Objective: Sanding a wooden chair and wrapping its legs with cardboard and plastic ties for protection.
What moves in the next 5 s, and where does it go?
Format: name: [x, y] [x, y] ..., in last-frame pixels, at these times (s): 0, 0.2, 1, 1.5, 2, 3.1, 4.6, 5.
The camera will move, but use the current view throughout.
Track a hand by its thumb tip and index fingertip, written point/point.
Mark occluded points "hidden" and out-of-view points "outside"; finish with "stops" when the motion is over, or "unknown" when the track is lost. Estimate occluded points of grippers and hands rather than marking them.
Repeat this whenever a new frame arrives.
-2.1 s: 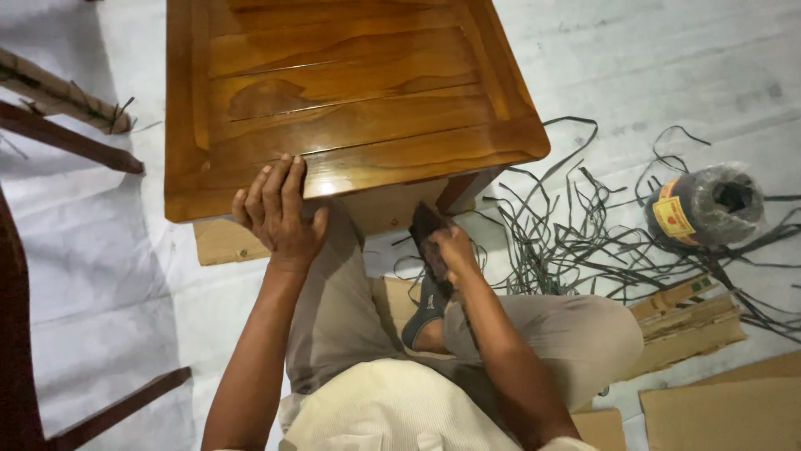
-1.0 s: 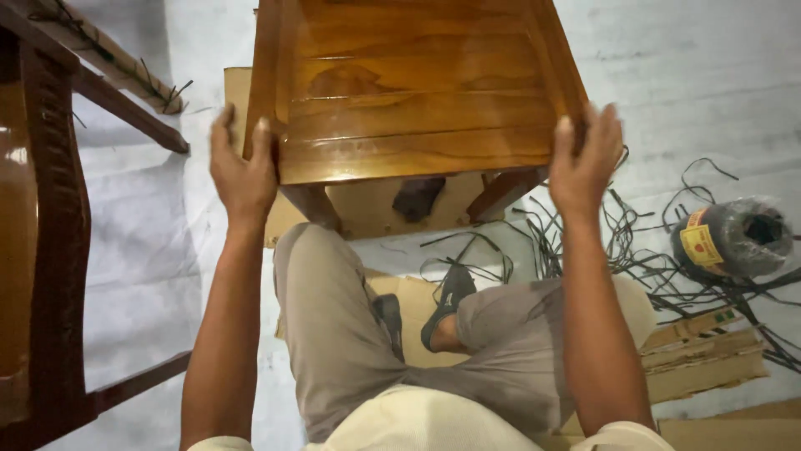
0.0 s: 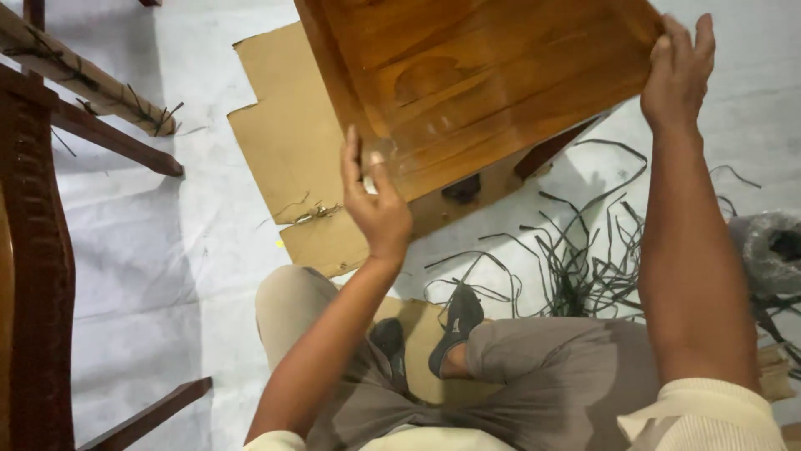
glossy wooden chair: [469, 69] [484, 73] [439, 77] [491, 93] stops
curled cardboard strip: hidden hidden [737, 386] [737, 386] [737, 386] [737, 386] [754, 399] [729, 406]
left hand: [374, 156]/[351, 129] [389, 150]/[375, 122] [472, 217]/[420, 194] [574, 341]/[588, 311] [489, 269]/[489, 245] [576, 308]/[575, 296] [501, 348]/[512, 329] [508, 348]/[509, 331]
right hand: [660, 46]/[662, 19] [680, 46]/[702, 24] [531, 305]/[535, 299] [514, 339]/[522, 334] [502, 324]/[504, 317] [535, 334]/[536, 324] [675, 405]/[669, 401] [653, 400]/[664, 409]

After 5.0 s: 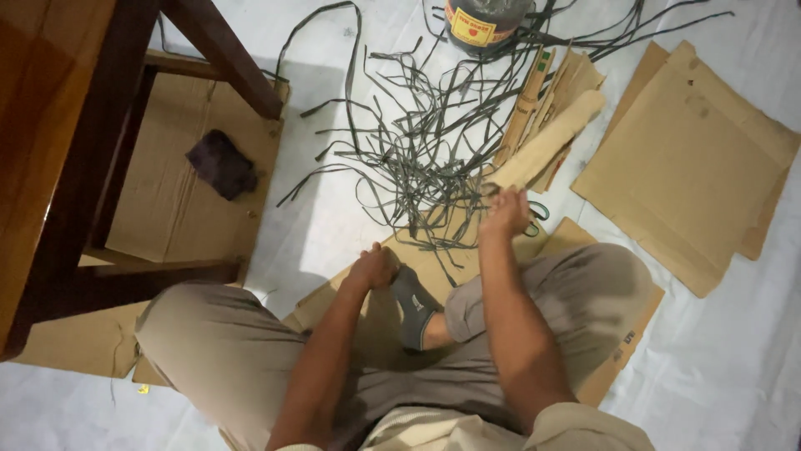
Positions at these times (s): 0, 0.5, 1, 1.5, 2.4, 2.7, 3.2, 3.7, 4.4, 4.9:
curled cardboard strip: [547, 142] [518, 158] stops
curled cardboard strip: hidden [534, 179] [364, 109] [203, 243] [99, 326] [81, 314] [89, 312] [101, 306] [118, 297] [117, 296]
left hand: [395, 270]/[387, 255] [394, 269]/[386, 255] [318, 199]/[337, 192] [216, 263]/[212, 248] [119, 333]/[78, 353] [85, 318]/[12, 341] [90, 319]/[35, 320] [114, 318]/[41, 327] [142, 312]/[82, 334] [136, 318]/[87, 331]
right hand: [508, 191]/[522, 186] [503, 189]/[506, 183] [396, 221]/[383, 199] [309, 289]/[305, 295] [165, 307]/[149, 301] [141, 285]/[125, 268] [132, 313]/[110, 291] [145, 314]/[124, 279] [153, 314]/[135, 278] [156, 311]/[144, 284]

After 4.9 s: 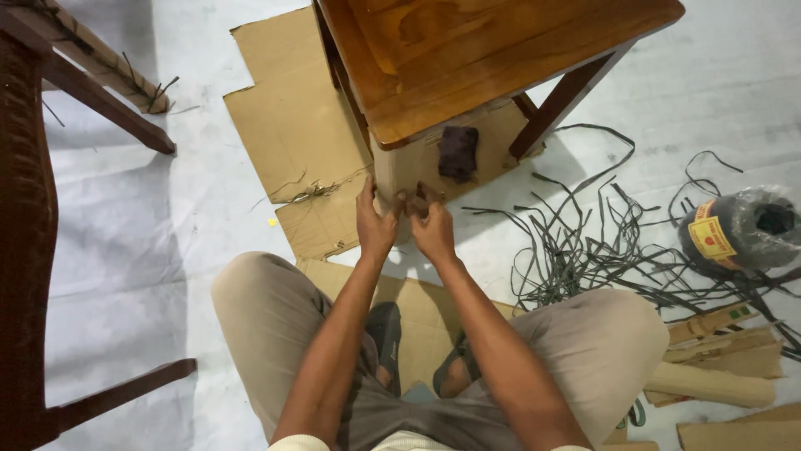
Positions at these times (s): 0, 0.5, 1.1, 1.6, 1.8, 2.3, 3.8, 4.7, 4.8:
curled cardboard strip: [400, 173] [386, 180] [386, 180] [386, 180] [386, 180] [386, 180] [386, 180] [396, 180] [395, 182]
black plastic tie: hidden hidden hidden hidden hidden [528, 253] [450, 222] [413, 157] [409, 159]
black plastic tie: hidden hidden [524, 232] [521, 245] [500, 238] [487, 225] stops
left hand: [403, 195]/[372, 172] [409, 244]/[379, 232] [451, 292]/[444, 281] [452, 294]/[447, 282] [452, 294]/[447, 282] [449, 293]/[444, 281] [436, 221]/[429, 214] [398, 174]/[374, 138] [394, 174]/[372, 139]
right hand: [410, 203]/[421, 183] [424, 229]/[437, 217] [497, 283]/[509, 280] [506, 275]/[510, 271] [495, 276]/[496, 277] [524, 270]/[531, 267] [462, 230]/[460, 230] [433, 176]/[437, 160] [428, 180]/[441, 166]

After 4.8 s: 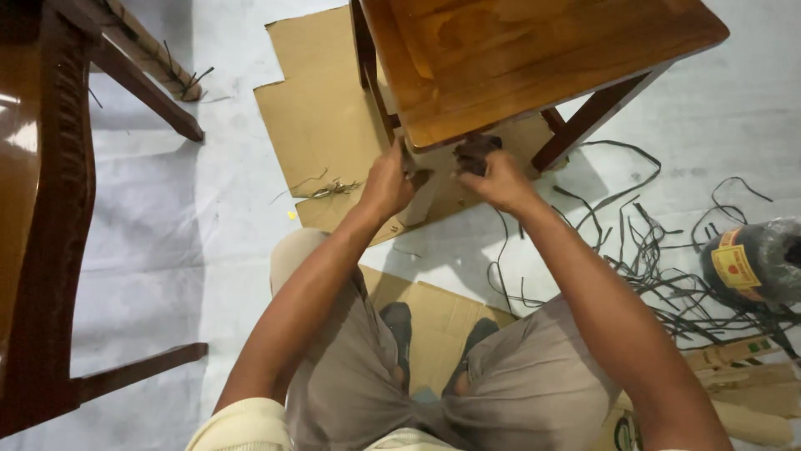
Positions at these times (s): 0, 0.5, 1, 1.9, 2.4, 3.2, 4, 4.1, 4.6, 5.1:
curled cardboard strip: [423, 182] [422, 197] [419, 205] [417, 203] [403, 196] stops
black plastic tie: [441, 158] [425, 183] [407, 167] [399, 174] [395, 174] [400, 179] [399, 189] stops
left hand: [425, 171]/[407, 136] [430, 183]/[414, 150] [407, 175]/[419, 156] [393, 167]/[399, 161] [388, 162]/[393, 155] [387, 176]/[389, 176] [404, 211]/[398, 206] [407, 210]/[401, 208] [390, 194]/[398, 192] [393, 194]/[398, 199]
right hand: [458, 179]/[471, 168] [430, 186]/[434, 156] [421, 193]/[426, 157] [410, 187]/[413, 161] [415, 180]/[435, 163] [423, 185]/[420, 187] [407, 183]/[403, 184] [407, 185]/[404, 185] [406, 187]/[403, 191] [407, 192]/[405, 184]

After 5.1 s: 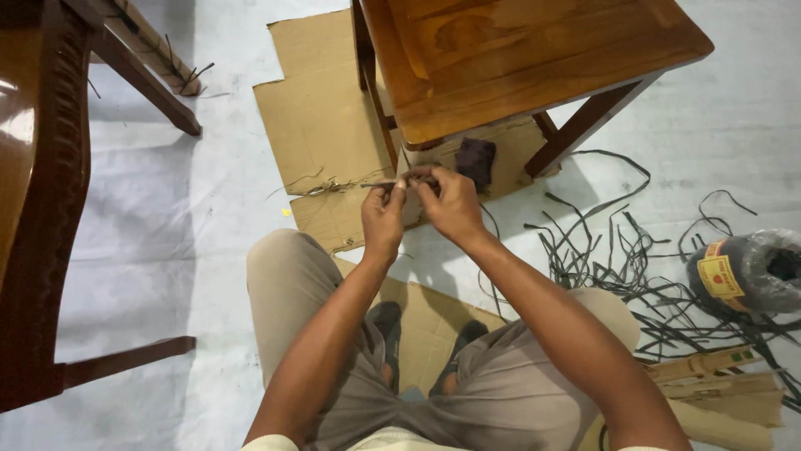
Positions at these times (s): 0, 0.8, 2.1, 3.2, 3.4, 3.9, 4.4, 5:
black plastic tie: [407, 177] [404, 172] [408, 174] [412, 164] stops
left hand: [401, 184]/[405, 189] [396, 185]/[397, 171] [408, 189]/[403, 171] [391, 166]/[384, 165] [391, 162]/[387, 158] [395, 163]/[399, 154] [395, 189]/[406, 172] [405, 178]/[403, 176]
right hand: [416, 182]/[414, 174] [415, 183]/[416, 175] [419, 187]/[414, 178] [439, 177]/[439, 170] [441, 179]/[445, 173] [443, 181]/[445, 175] [431, 182]/[430, 179] [420, 179]/[413, 167]

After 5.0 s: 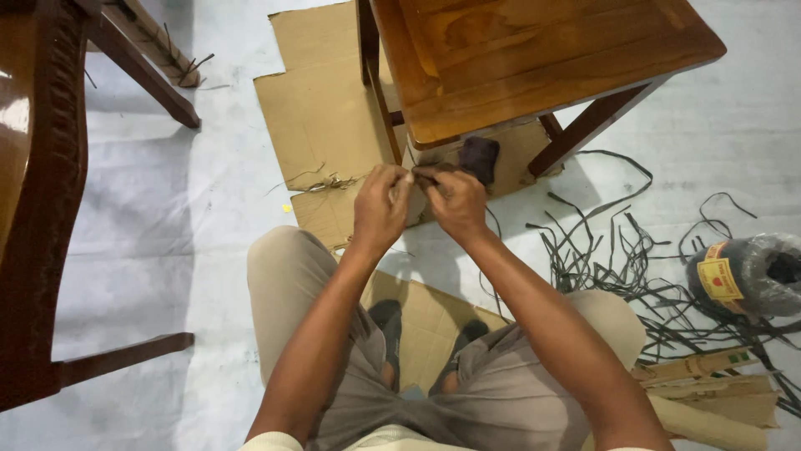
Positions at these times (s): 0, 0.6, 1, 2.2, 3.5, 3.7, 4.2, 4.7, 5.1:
left hand: [410, 181]/[408, 179] [409, 169]/[410, 172] [410, 168]/[408, 174] [412, 175]/[411, 172] [402, 163]/[405, 165] [403, 159]/[407, 161] [401, 159]/[404, 157] [422, 208]/[423, 212] [453, 263]/[449, 264]
right hand: [424, 182]/[418, 169] [428, 184]/[422, 168] [430, 185]/[425, 167] [430, 183]/[426, 170] [440, 182]/[439, 175] [441, 185]/[441, 179] [431, 199]/[433, 193] [448, 216]/[452, 212] [475, 275]/[479, 268]

